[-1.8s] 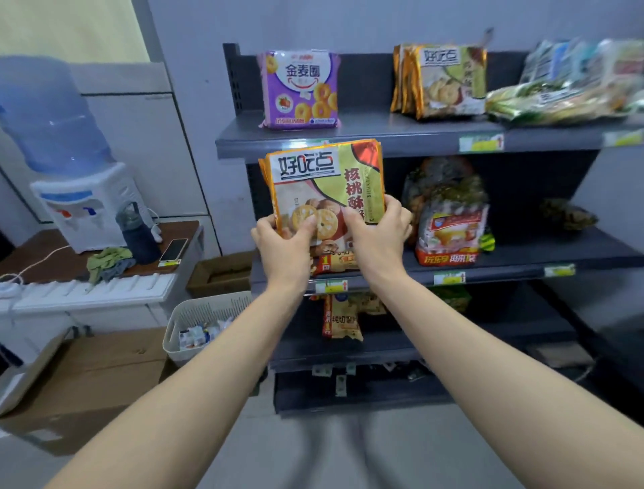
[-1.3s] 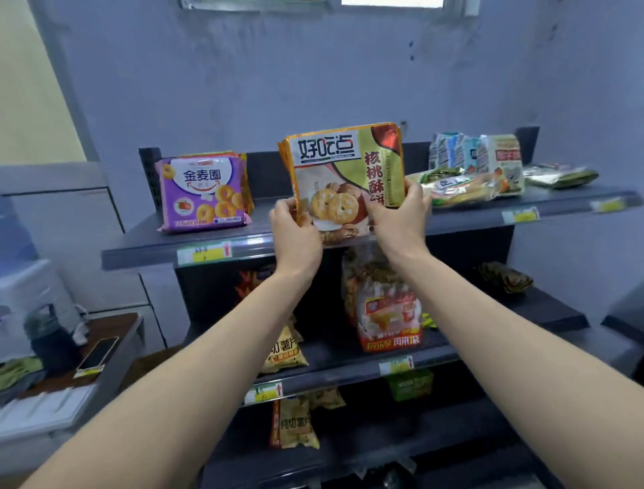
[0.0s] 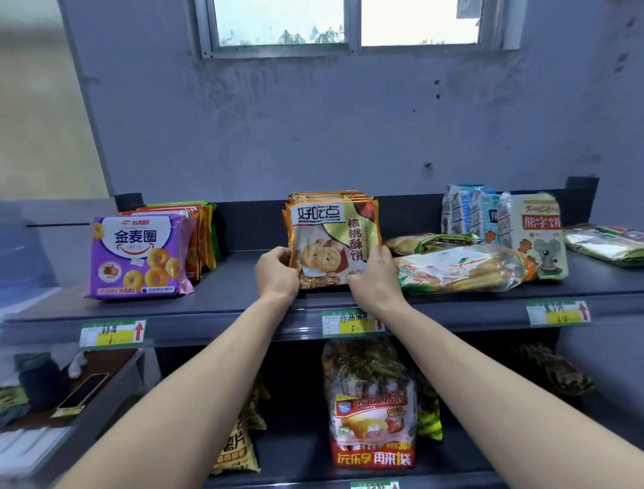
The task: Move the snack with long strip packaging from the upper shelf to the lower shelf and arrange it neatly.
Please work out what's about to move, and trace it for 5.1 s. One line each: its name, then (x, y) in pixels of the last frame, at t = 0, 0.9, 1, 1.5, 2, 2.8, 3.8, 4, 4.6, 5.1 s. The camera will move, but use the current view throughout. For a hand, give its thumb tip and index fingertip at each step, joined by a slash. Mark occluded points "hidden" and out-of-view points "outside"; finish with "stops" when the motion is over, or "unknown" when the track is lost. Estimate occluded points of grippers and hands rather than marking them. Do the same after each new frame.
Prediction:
Want Want long rice cracker pack: (461, 269) (457, 265) (463, 266) (456, 268) (463, 258) (520, 285) (612, 430) (592, 427) (530, 384) (495, 357)
left hand: (299, 263)/(303, 257) (427, 264)/(430, 254) (431, 258)/(429, 248) (437, 252)/(442, 255) (449, 245)/(459, 246) (498, 283)/(485, 256) (610, 456)/(596, 439) (593, 447)/(586, 433) (520, 398)/(515, 390) (493, 371)/(482, 362)
right hand: (353, 275)/(370, 242) (473, 289)/(478, 277) (484, 287)/(483, 279) (486, 283)/(488, 279) (463, 245)/(504, 262) (571, 292)/(582, 270) outside (629, 443)/(621, 392) (557, 407)/(545, 384) (519, 373)/(513, 364)

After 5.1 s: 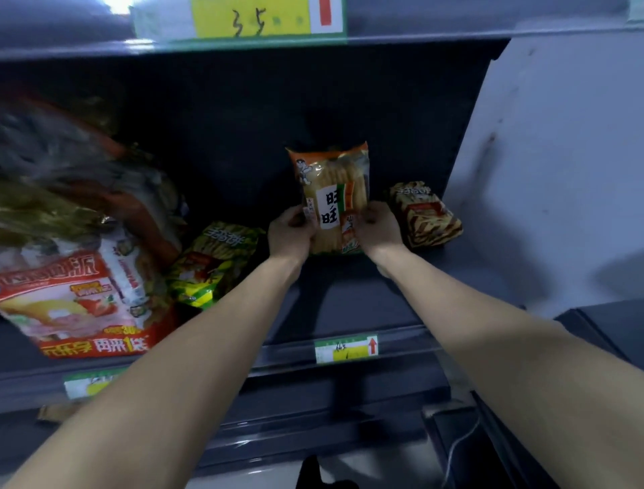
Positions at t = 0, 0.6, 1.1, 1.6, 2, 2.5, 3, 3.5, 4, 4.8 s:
Want Want long rice cracker pack: (333, 200) (328, 176) (323, 174) (314, 194) stops
left hand: (318, 219)/(311, 207) (313, 203)/(300, 179) (308, 208)/(283, 188) (316, 221)/(306, 203) (300, 245)/(298, 193) unknown
right hand: (358, 219)/(359, 209) (348, 207)/(357, 179) (338, 228)/(338, 200) (330, 234)/(328, 214) (341, 249)/(335, 188) unknown

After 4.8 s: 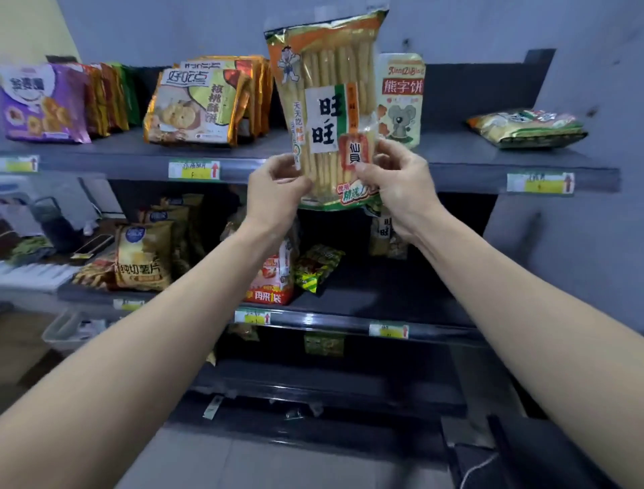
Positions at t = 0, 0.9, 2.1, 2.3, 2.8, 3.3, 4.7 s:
Want Want long rice cracker pack: (330, 113) (389, 263) (384, 237) (385, 237) (390, 237) (385, 238) (393, 237)
left hand: (313, 176)/(306, 157) (374, 286)/(370, 285) (376, 263)/(372, 248) (373, 264)/(371, 248) (375, 262)/(372, 242) (375, 258)/(369, 243) (377, 262)/(374, 240)
right hand: (353, 169)/(357, 145) (408, 296)/(404, 278) (392, 268)/(401, 256) (394, 270)/(403, 258) (393, 269)/(404, 259) (392, 271)/(404, 260) (398, 277)/(410, 269)

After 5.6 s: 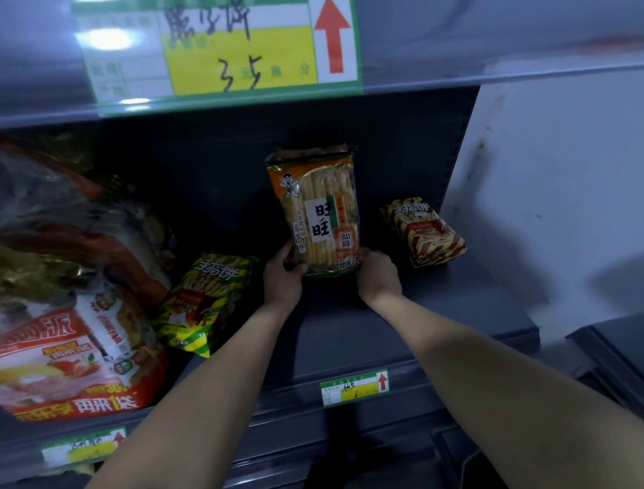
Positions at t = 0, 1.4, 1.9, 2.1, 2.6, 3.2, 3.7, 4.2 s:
Want Want long rice cracker pack: (319, 216) (333, 214) (322, 211) (322, 214) (322, 221) (328, 219) (320, 218) (320, 224)
left hand: (305, 265)/(293, 234) (311, 257)/(304, 223) (297, 254)/(291, 224) (302, 254)/(292, 224) (313, 252)/(284, 225) (312, 245)/(292, 209) (305, 228)/(282, 214) (317, 247)/(291, 221)
right hand: (370, 271)/(357, 256) (346, 275)/(367, 254) (365, 269)/(359, 262) (362, 273)/(359, 270) (357, 284)/(370, 256) (348, 272)/(363, 257) (355, 262)/(359, 267) (342, 280)/(360, 264)

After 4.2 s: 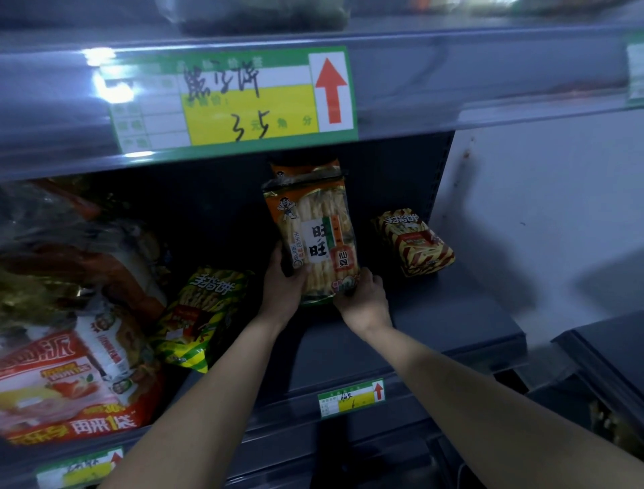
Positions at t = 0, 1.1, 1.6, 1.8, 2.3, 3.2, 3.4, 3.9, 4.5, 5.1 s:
Want Want long rice cracker pack: (315, 239) (314, 230) (319, 245) (319, 254) (322, 266) (330, 307) stops
left hand: (312, 260)/(286, 235) (310, 290)/(282, 255) (322, 306)/(290, 269) (319, 304)/(288, 272) (326, 306)/(297, 275) (346, 338)/(327, 299) (366, 351)/(343, 302) (479, 338)/(440, 191) unknown
right hand: (337, 292)/(353, 276) (345, 298)/(358, 285) (353, 309)/(366, 290) (355, 313)/(368, 292) (361, 325)/(376, 301) (372, 354)/(376, 320) (388, 359)/(386, 318) (466, 340)/(432, 219) unknown

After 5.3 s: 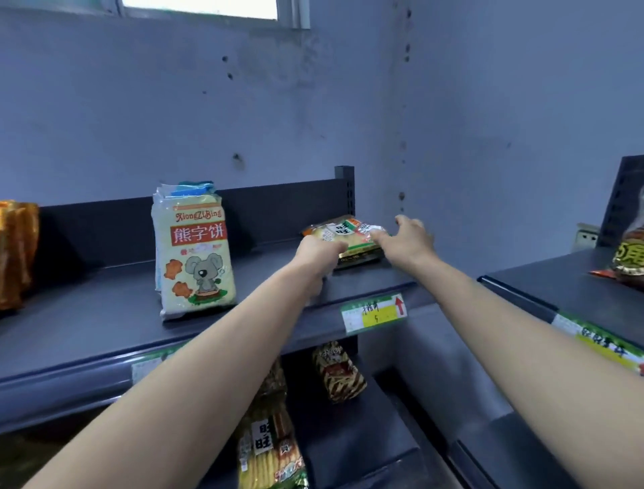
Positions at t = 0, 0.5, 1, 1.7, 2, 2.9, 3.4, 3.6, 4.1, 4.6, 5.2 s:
Want Want long rice cracker pack: (268, 446) (268, 446) (268, 446) (268, 446) (268, 446) (268, 446) (256, 342) (233, 351) (234, 346) (231, 353) (231, 353)
Want Want long rice cracker pack: (344, 240) (344, 236) (349, 231) outside (259, 475) (263, 455) (271, 405) (268, 391) (266, 388) (263, 392) (257, 400)
left hand: (344, 245)/(338, 250) (347, 245)/(339, 246) (332, 292)/(314, 257) outside outside outside/(248, 469) (260, 436)/(247, 407) (258, 414)/(243, 388) (256, 441)/(237, 419) (250, 441)/(227, 421) (173, 481)/(158, 457)
right hand: (371, 228)/(398, 217) (376, 231)/(380, 230) (382, 281)/(404, 270) outside outside (268, 475)/(277, 460) (280, 422)/(291, 396) (274, 408)/(288, 383) (282, 435)/(301, 407) (285, 440)/(307, 404) (207, 473)/(228, 439)

